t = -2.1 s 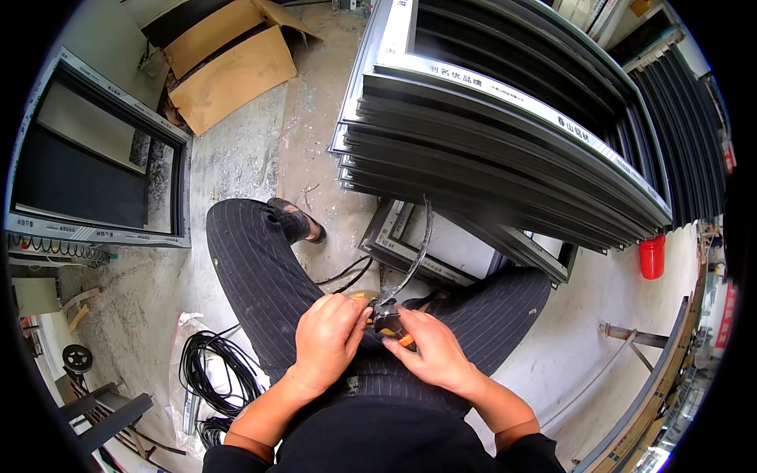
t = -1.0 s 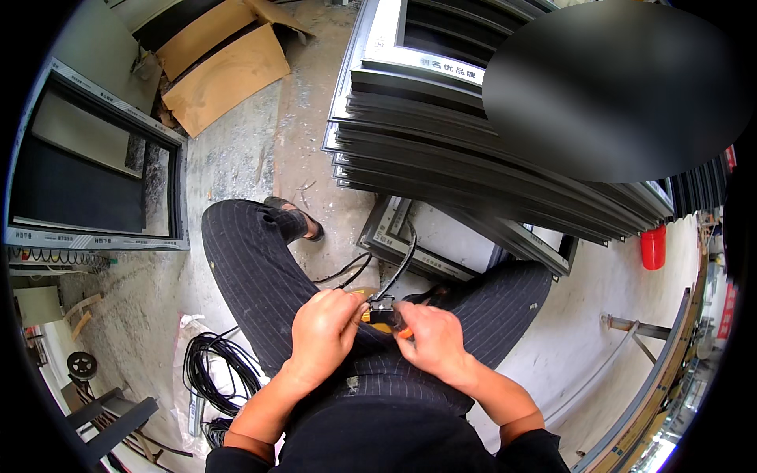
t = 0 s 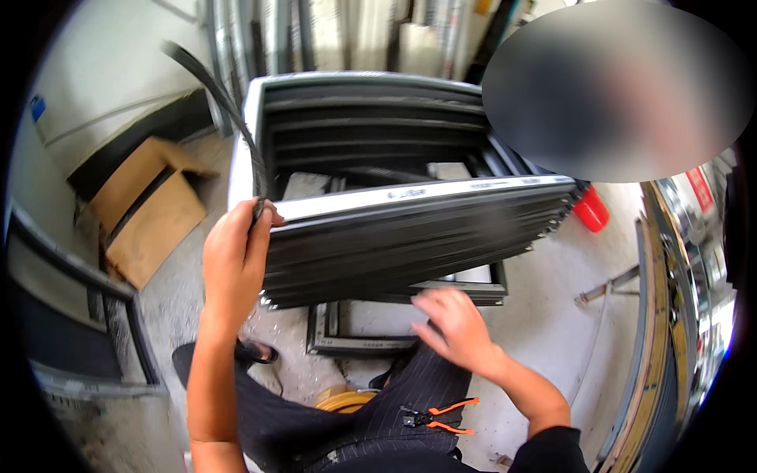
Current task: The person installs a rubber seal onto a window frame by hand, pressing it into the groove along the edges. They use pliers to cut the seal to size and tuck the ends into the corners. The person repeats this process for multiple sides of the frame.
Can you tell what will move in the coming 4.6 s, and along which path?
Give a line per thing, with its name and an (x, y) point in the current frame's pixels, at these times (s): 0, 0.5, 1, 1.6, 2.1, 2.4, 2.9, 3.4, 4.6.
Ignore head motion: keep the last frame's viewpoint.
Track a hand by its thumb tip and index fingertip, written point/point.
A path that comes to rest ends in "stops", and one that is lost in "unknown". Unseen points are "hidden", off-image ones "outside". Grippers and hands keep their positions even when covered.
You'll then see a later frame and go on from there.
black rubber seal strip: (248, 144) (362, 249) (218, 337) (282, 371) (284, 356) (284, 361) (284, 368) (301, 385) (302, 382)
dark aluminium window frame with white tape: (396, 136) (409, 164) (360, 186) stops
left hand: (268, 216)/(268, 216) (309, 282)/(305, 285) (234, 344)/(247, 344) (246, 354)/(261, 345) (272, 334)/(264, 319) (273, 338)/(260, 318) (272, 339)/(271, 334) (290, 353)/(286, 364) (263, 326)/(279, 333)
right hand: (418, 327)/(421, 301) (452, 242)/(456, 217) (412, 326)/(401, 311) (323, 398)/(324, 384) (326, 400)/(324, 389) (318, 405)/(317, 398) (314, 406)/(311, 403) (329, 416)/(325, 410) (336, 412)/(333, 404)

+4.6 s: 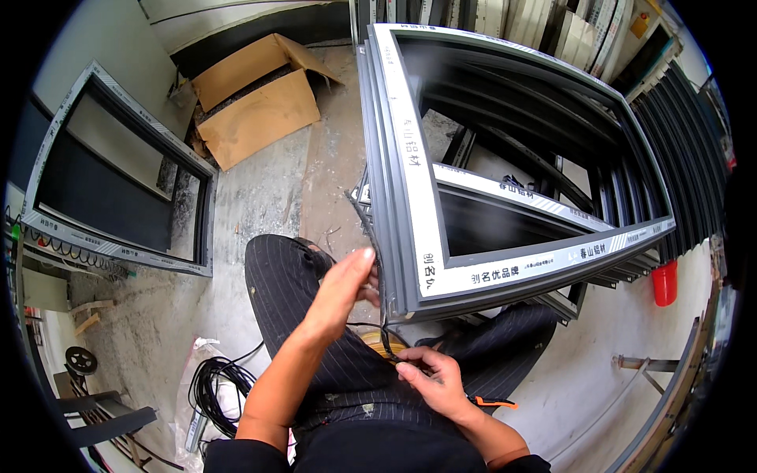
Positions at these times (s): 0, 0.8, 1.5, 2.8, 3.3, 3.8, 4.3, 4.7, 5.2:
black rubber seal strip: (384, 325) (384, 327) (385, 331) (416, 321) (405, 320) (401, 327) (398, 319) (398, 326) (403, 320)
left hand: (372, 251)/(385, 265) (375, 213)/(389, 232) (377, 183)/(383, 214) (394, 308)/(393, 321) (388, 303)/(378, 310) (387, 293)/(371, 305) (381, 294)/(383, 313) (390, 278)/(387, 295) (398, 315)/(406, 316)
right hand: (401, 368)/(399, 357) (401, 368)/(399, 357) (400, 369)/(399, 358) (446, 324)/(449, 316) (442, 335)/(429, 318) (430, 329)/(420, 317) (435, 332)/(420, 317) (430, 327)/(418, 316) (429, 330)/(417, 317)

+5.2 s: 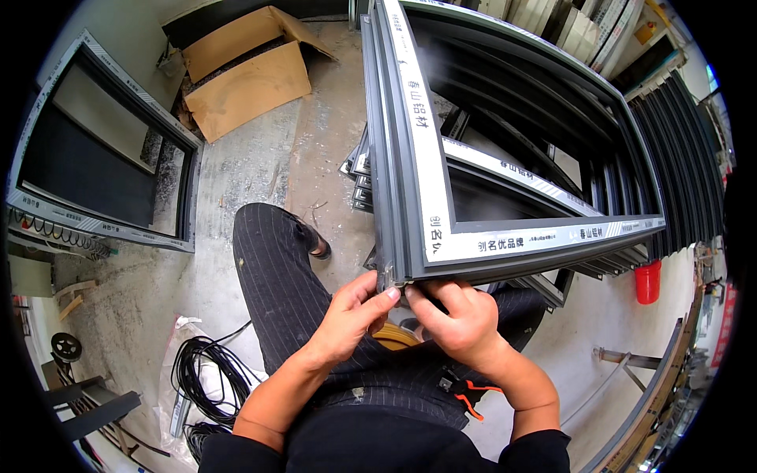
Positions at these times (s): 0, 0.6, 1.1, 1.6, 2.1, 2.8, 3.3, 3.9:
black rubber seal strip: (400, 296) (396, 298) (401, 298) (495, 296) (541, 262) (419, 143) (500, 160) (515, 179)
dark aluminium window frame with white tape: (526, 128) (526, 128) (526, 128) (526, 128) (531, 119) (467, 70) (482, 89) (483, 84)
left hand: (395, 290)/(402, 292) (387, 290)/(394, 304) (396, 290)/(403, 304) (397, 293)/(402, 306) (387, 283)/(394, 294) (276, 109)/(286, 128) (278, 107)/(287, 125) (284, 108)/(297, 129)
right hand: (426, 307)/(415, 293) (427, 312)/(415, 292) (429, 317)/(415, 291) (599, 291)/(609, 265) (604, 214)/(609, 220) (550, 179)/(557, 150) (684, 242)/(690, 233) (638, 234)/(641, 222)

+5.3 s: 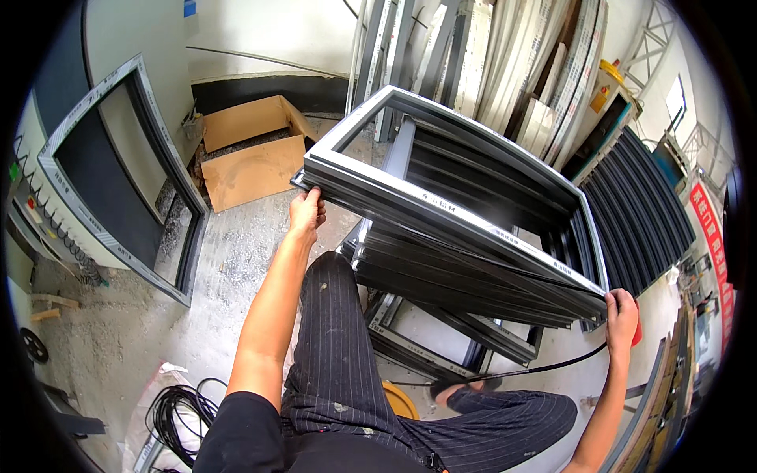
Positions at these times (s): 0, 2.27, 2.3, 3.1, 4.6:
black rubber seal strip: (497, 263) (500, 272) (500, 272) (501, 272) (521, 278)
left hand: (318, 186)/(319, 195) (378, 220)/(386, 239) (378, 220)/(385, 239) (370, 212)/(372, 234) (448, 250)/(457, 272)
right hand: (612, 295)/(613, 299) (577, 296)/(579, 303) (577, 296)/(579, 303) stops

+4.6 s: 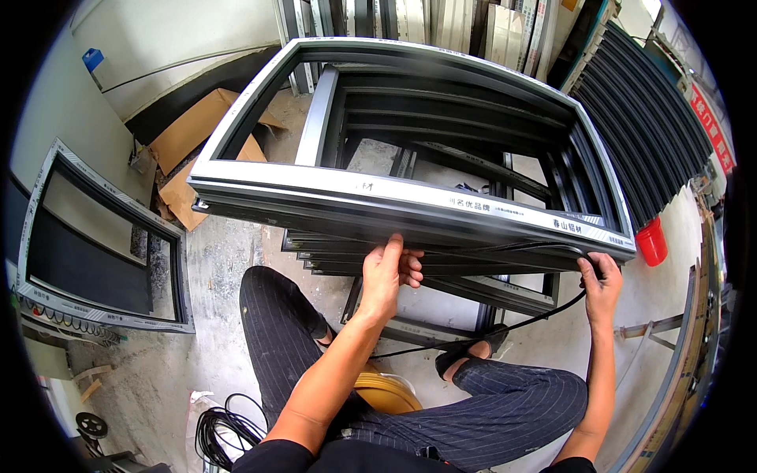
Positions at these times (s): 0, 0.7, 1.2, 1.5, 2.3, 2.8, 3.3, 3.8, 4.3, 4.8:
black rubber seal strip: (509, 247) (507, 251) (523, 263) (533, 264) (519, 252) (499, 256) (445, 285) (511, 303) (513, 323) (513, 331)
dark aluminium window frame with white tape: (426, 128) (426, 131) (430, 129) (430, 130) (420, 131) (428, 142) (430, 141) (436, 150) stops
left hand: (394, 233)/(417, 253) (226, 209)/(248, 230) (395, 235)/(412, 252) (426, 236)/(443, 255) (328, 233)/(353, 249) (354, 164)/(355, 155) (281, 195)/(276, 191) (335, 203)/(356, 232) (353, 213)/(372, 233) (385, 236)/(394, 251)
right hand: (584, 260)/(587, 262) (581, 267)/(585, 268) (573, 272)/(580, 268) (571, 271)/(578, 268) (584, 255)/(596, 234) (572, 243)/(576, 242) (525, 320)/(523, 303) (615, 346)/(629, 333) (582, 354)/(579, 359) (572, 360)/(570, 361)

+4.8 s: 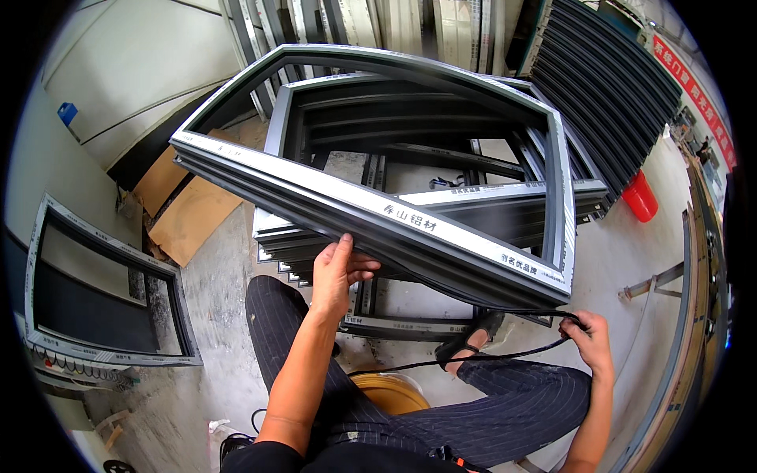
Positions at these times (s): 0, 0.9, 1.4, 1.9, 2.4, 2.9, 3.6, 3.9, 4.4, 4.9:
black rubber seal strip: (497, 307) (506, 296) (528, 308) (535, 312) (536, 312) (386, 354) (386, 354) (386, 354) (385, 309) (366, 359)
dark aluminium window frame with white tape: (390, 151) (390, 151) (390, 151) (390, 151) (390, 151) (390, 151) (431, 158) (436, 135) (424, 131) (422, 147)
left hand: (347, 236)/(361, 249) (295, 215)/(322, 231) (402, 258)/(419, 275) (449, 277)/(456, 300) (481, 292)/(483, 309) (293, 229)/(309, 228) (330, 124)/(337, 130) (318, 257)/(320, 250) (410, 344)/(406, 342) (456, 332)/(479, 332)
right hand: (567, 326)/(565, 327) (574, 318)/(570, 322) (567, 325)/(563, 325) (560, 326)/(561, 320) (558, 327)/(559, 321) (575, 287)/(582, 274) (448, 292)/(474, 301) (404, 228)/(431, 242) (389, 254)/(414, 253) (464, 365)/(461, 349)

